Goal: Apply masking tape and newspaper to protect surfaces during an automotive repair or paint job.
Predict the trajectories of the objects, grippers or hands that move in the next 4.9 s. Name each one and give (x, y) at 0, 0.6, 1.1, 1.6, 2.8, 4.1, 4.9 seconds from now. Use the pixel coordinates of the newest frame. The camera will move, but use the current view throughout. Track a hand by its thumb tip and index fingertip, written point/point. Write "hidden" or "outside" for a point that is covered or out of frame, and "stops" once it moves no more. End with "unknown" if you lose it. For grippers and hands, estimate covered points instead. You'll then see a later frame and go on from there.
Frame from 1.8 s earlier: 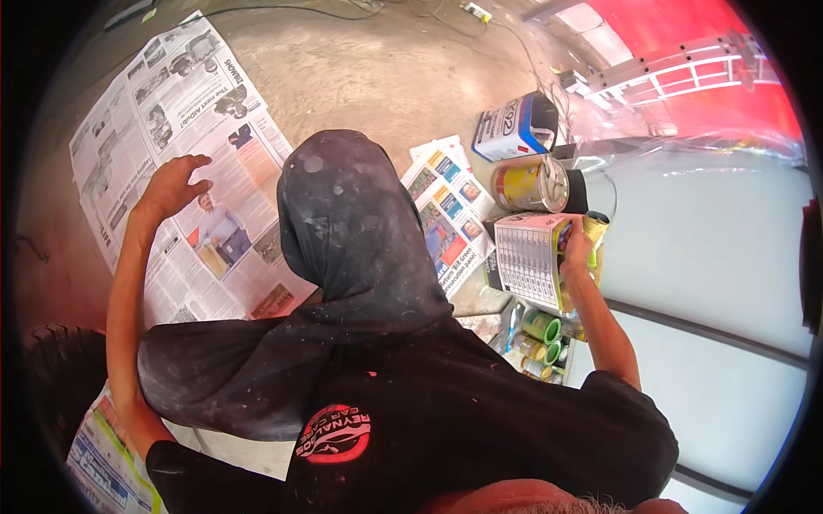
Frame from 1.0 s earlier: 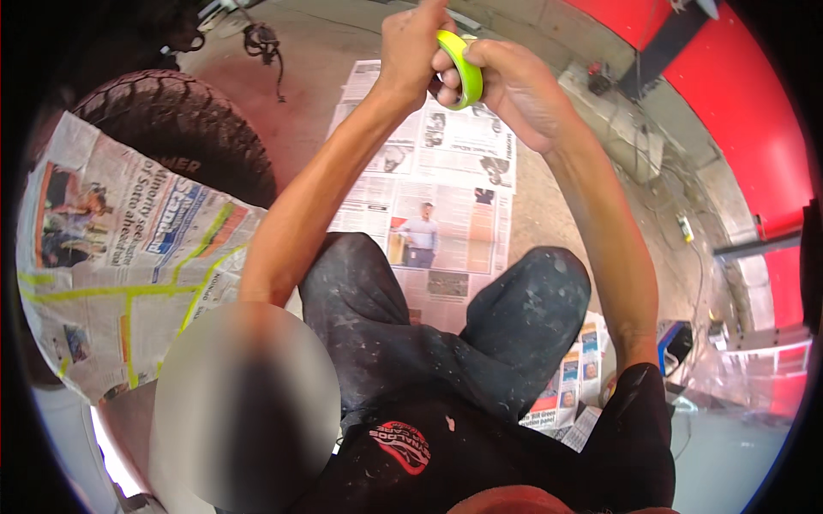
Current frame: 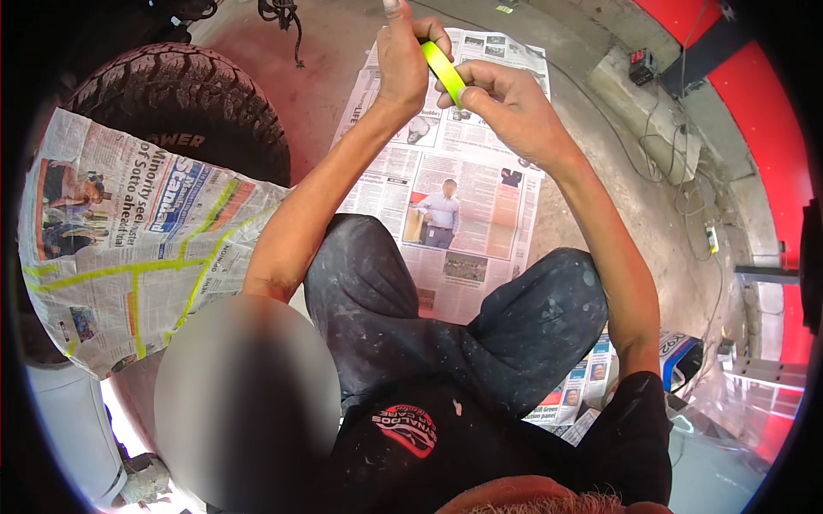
roll of yellow masking tape: (442, 73) (457, 83) (444, 77) (450, 86) (437, 51) (450, 70) (442, 64)
left hand: outside/(438, 56) (448, 17)/(456, 65) outside/(434, 58) (416, 15)/(443, 64) outside/(409, 44) (424, 6)/(436, 46) (418, 0)/(435, 42)
right hand: (467, 95)/(446, 93) (467, 90)/(452, 104) (462, 98)/(434, 89) (468, 91)/(444, 87) (479, 67)/(479, 48) (468, 87)/(440, 71) (467, 89)/(438, 69)

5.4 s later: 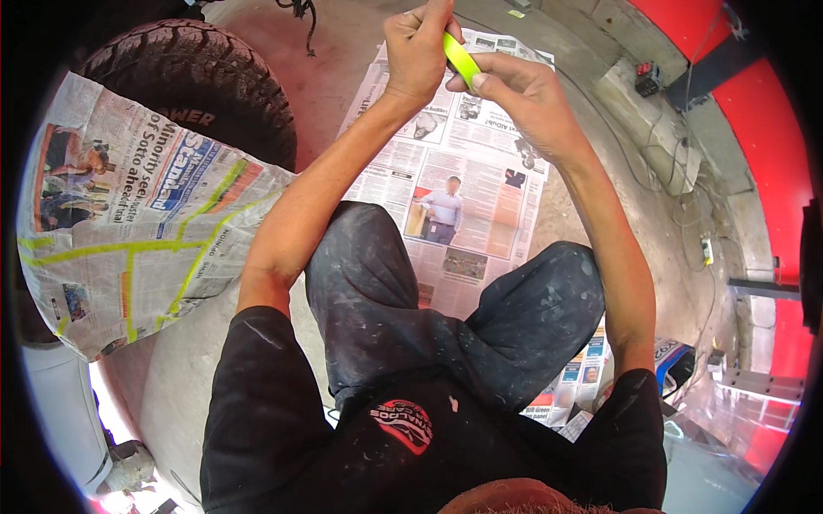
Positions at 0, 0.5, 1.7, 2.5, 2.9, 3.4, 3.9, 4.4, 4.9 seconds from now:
roll of yellow masking tape: (460, 62) (457, 62) (488, 49) (503, 54) (510, 58) (505, 50) (510, 56) (490, 66) (549, 135)
strip of yellow masking tape: hidden hidden hidden hidden hidden hidden hidden (467, 45) (455, 100)
left hand: outside/(452, 37) outside/(451, 38) (470, 7)/(482, 24) (493, 49)/(489, 41) (491, 54)/(481, 48) (493, 47)/(492, 37) (498, 48)/(496, 57) (455, 30)/(449, 39) (354, 77)/(347, 85)
right hand: (479, 82)/(455, 64) (475, 79)/(451, 66) (486, 76)/(481, 60) (499, 78)/(501, 61) (502, 84)/(503, 68) (506, 73)/(503, 55) (511, 69)/(509, 63) (493, 63)/(485, 73) (542, 121)/(551, 142)

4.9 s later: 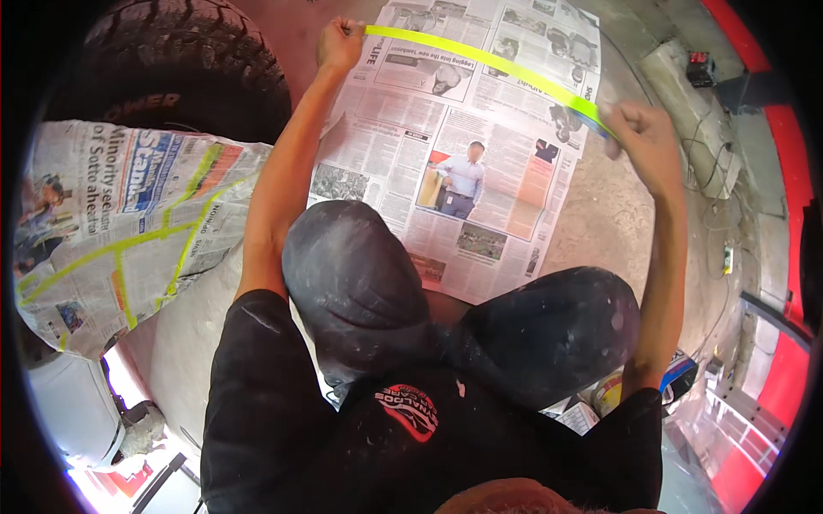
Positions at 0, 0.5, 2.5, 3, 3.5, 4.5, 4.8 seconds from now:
roll of yellow masking tape: (604, 126) (591, 148) (549, 147) (549, 143) (565, 146) (587, 161) (584, 172)
overlapping newspaper sheets: (457, 122) (457, 122) (457, 122) (486, 107) (478, 126) (476, 130) (468, 133)
strip of yellow masking tape: (486, 58) (462, 87) (474, 97) (475, 86) (478, 100) (482, 110) (474, 110)
left hand: (361, 23)/(353, 32) (339, 77)/(332, 78) (340, 78)/(331, 70) (540, 190)/(538, 136) (541, 195)/(543, 140) (563, 201)/(575, 152) (561, 203)/(576, 155)
right hand: (600, 109)/(604, 133) (576, 142)/(595, 158) (544, 145)/(555, 134) (545, 144)/(553, 137) (558, 136)/(564, 143) (580, 163)/(585, 160) (578, 161)/(588, 163)

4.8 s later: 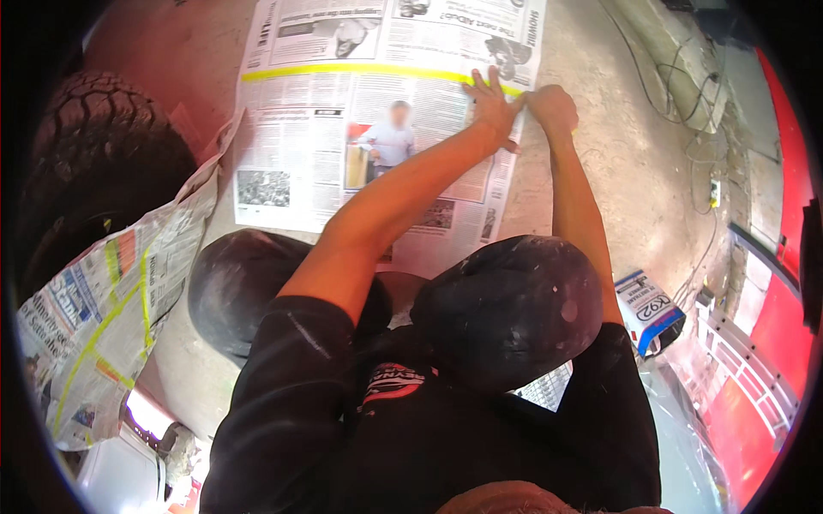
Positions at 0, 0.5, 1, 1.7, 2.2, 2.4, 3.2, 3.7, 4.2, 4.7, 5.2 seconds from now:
roll of yellow masking tape: (539, 111) (534, 133) (532, 146) (527, 112) (573, 101) (580, 98) (565, 98) (493, 192) (507, 192) (527, 158) (527, 157)
overlapping newspaper sheets: (386, 96) (385, 90) (386, 87) (384, 92) (381, 82) (389, 69) (395, 69) (393, 90) (393, 79) (382, 89) (378, 105)
strip of yellow masking tape: (386, 69) (374, 73) (261, 130) stops
left hand: (514, 149)/(527, 92) (472, 89)/(453, 56) (318, 115)/(267, 133) (337, 113)/(305, 108) (310, 191)/(286, 199) (341, 178)/(331, 186) (428, 180)/(443, 189) (297, 137)/(297, 146) (214, 74)/(199, 72) (201, 117)/(204, 111) (162, 68)/(172, 70)
right hand: (530, 100)/(542, 99) (509, 130)/(538, 124) (493, 139)/(525, 127) (502, 114)/(521, 104) (570, 72)/(573, 71) (584, 78)/(583, 83) (572, 76)/(570, 79) (479, 178)/(487, 178) (487, 187)/(507, 183) (489, 158)/(518, 136) (481, 166)/(514, 135)

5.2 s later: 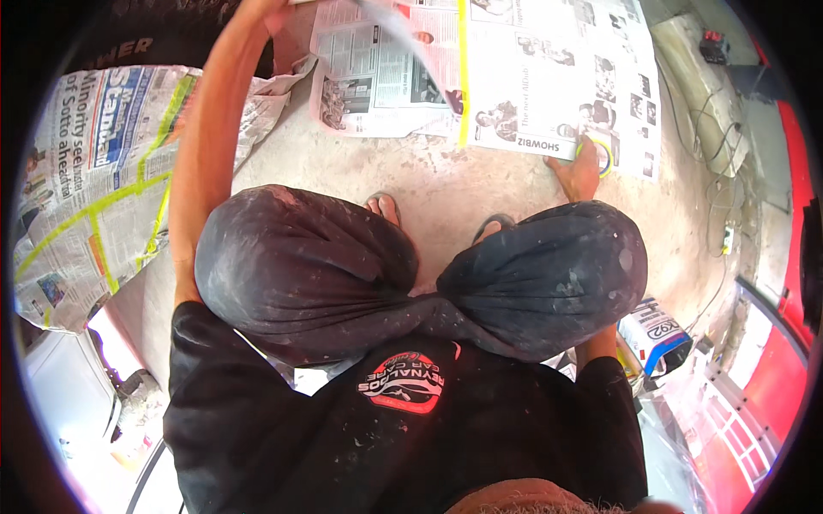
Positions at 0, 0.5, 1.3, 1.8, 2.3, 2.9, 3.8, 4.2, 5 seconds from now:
roll of yellow masking tape: (593, 157) (595, 154) (593, 152) (597, 148) (592, 154) (603, 163) (521, 62) stops
overlapping newspaper sheets: (482, 71) (503, 51) (545, 46) (555, 52) (512, 75) (476, 82) (477, 70) (474, 84) (473, 88)
right hand: (551, 157)/(584, 136) (550, 156)/(583, 134) (549, 153)/(582, 135) (555, 139)/(580, 131) (572, 151)/(587, 137) (584, 165)/(597, 147) (485, 66)/(505, 47) (476, 63)/(504, 49) (478, 60)/(504, 48)

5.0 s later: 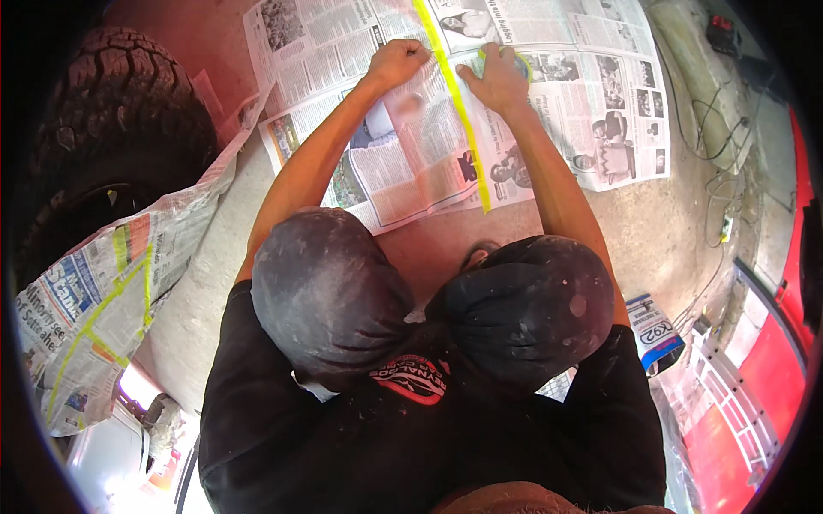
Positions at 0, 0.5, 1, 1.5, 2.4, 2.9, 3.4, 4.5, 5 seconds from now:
roll of yellow masking tape: (507, 67) (523, 109) (523, 206) (514, 195) (534, 188) (521, 187) (545, 172) (516, 145) (535, 139)
overlapping newspaper sheets: (457, 103) (468, 142) (466, 130) (461, 128) (462, 130) (462, 129) (463, 128) (459, 122) (459, 118)
strip of yellow masking tape: (458, 103) (458, 103) (471, 150) (471, 146) (474, 157) (470, 149) (469, 148) (462, 131) (459, 119)
left hand: (429, 54)/(423, 59) (427, 63)/(427, 40) (454, 215)/(470, 201) (456, 209)/(472, 196) (456, 203)/(476, 192) (452, 201)/(475, 194) (450, 201)/(477, 194) (452, 206)/(478, 195) (453, 207)/(476, 196)
right hand: (460, 70)/(489, 50) (506, 114)/(523, 91) (487, 219)/(494, 191) (481, 213)/(487, 204) (498, 202)/(508, 193) (492, 203)/(495, 198) (523, 172)/(526, 172) (476, 163)/(491, 156) (509, 143)/(512, 144)

